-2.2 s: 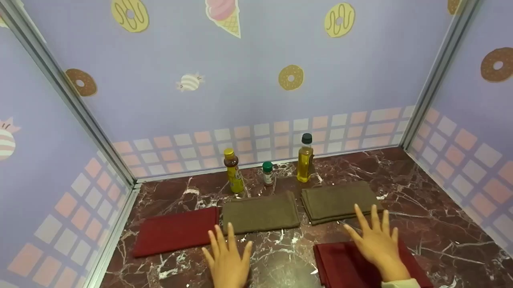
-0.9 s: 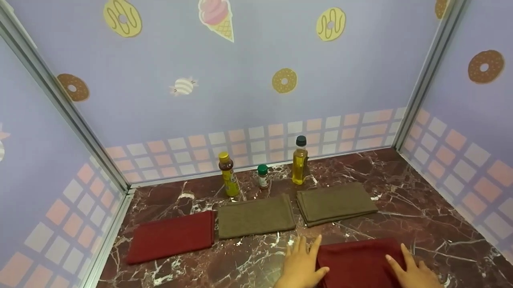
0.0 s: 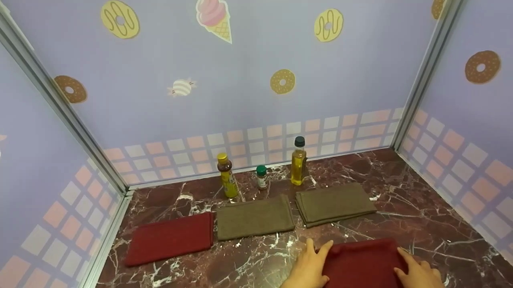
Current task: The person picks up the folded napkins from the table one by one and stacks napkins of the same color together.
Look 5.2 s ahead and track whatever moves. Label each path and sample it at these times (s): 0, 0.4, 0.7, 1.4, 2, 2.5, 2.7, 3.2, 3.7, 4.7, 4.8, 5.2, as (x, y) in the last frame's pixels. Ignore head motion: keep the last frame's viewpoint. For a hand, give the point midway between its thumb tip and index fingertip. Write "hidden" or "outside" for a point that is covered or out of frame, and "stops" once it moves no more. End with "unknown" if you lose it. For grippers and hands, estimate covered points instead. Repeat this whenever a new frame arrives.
folded dark red napkin: (365, 266) (364, 266) (364, 266) (360, 266) (338, 256) (305, 251) (296, 251) (279, 253) (261, 254) (230, 257) (227, 256) (220, 255)
left hand: (327, 255) (327, 256) (326, 261) (321, 265) (300, 254) (271, 247) (261, 247) (245, 250) (227, 252) (194, 258) (192, 259) (184, 258)
right hand: (391, 257) (389, 259) (388, 262) (387, 255) (369, 247) (338, 239) (328, 239) (311, 242) (293, 245) (260, 249) (258, 249) (251, 250)

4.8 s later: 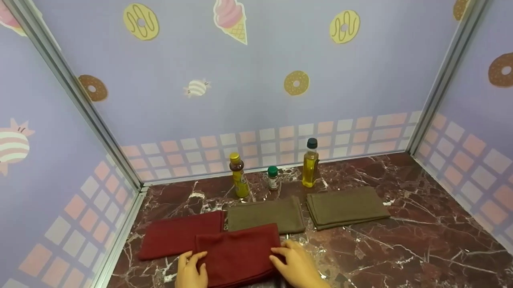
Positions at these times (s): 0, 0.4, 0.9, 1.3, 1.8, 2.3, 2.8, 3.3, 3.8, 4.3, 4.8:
folded dark red napkin: (238, 254) (230, 253) (221, 253) (215, 253) (210, 253) (205, 250) (200, 248) (196, 245) (193, 243) (190, 241) (185, 238)
left hand: (203, 255) (195, 254) (185, 254) (179, 254) (174, 252) (170, 249) (165, 247) (161, 246) (159, 244) (155, 241) (150, 239)
right hand: (268, 249) (261, 250) (252, 252) (246, 252) (239, 253) (236, 250) (234, 246) (230, 242) (227, 240) (223, 237) (218, 234)

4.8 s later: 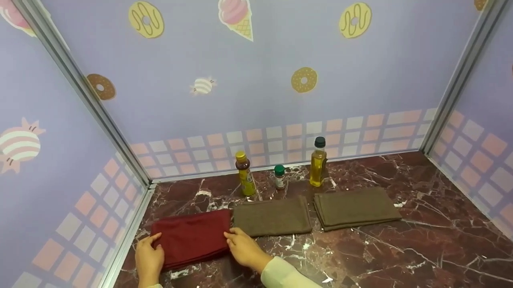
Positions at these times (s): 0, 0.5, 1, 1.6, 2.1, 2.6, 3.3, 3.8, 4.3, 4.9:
left hand: (157, 236) (154, 234) (153, 232) (152, 230) (153, 236) (160, 224) (205, 204) (244, 215) stops
right hand: (223, 233) (222, 232) (220, 235) (219, 238) (219, 241) (223, 230) (272, 206) (295, 208) stops

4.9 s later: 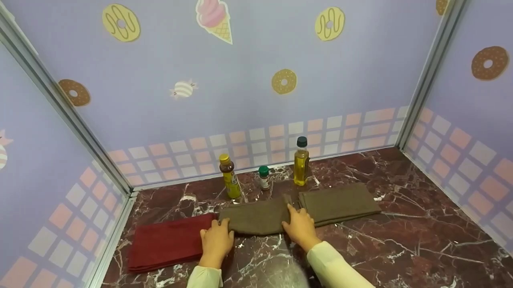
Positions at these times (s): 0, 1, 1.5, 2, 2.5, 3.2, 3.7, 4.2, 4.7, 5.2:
folded olive green napkin: (256, 217) (257, 217) (264, 213) (276, 207) (290, 204) (312, 202) (324, 202) (333, 202) (337, 202) hidden
left hand: (228, 221) (232, 223) (239, 221) (251, 215) (265, 213) (287, 209) (296, 209) (303, 210) (309, 210) unknown
right hand: (283, 209) (286, 216) (291, 207) (305, 201) (319, 199) (342, 196) (353, 194) (362, 192) (368, 191) unknown

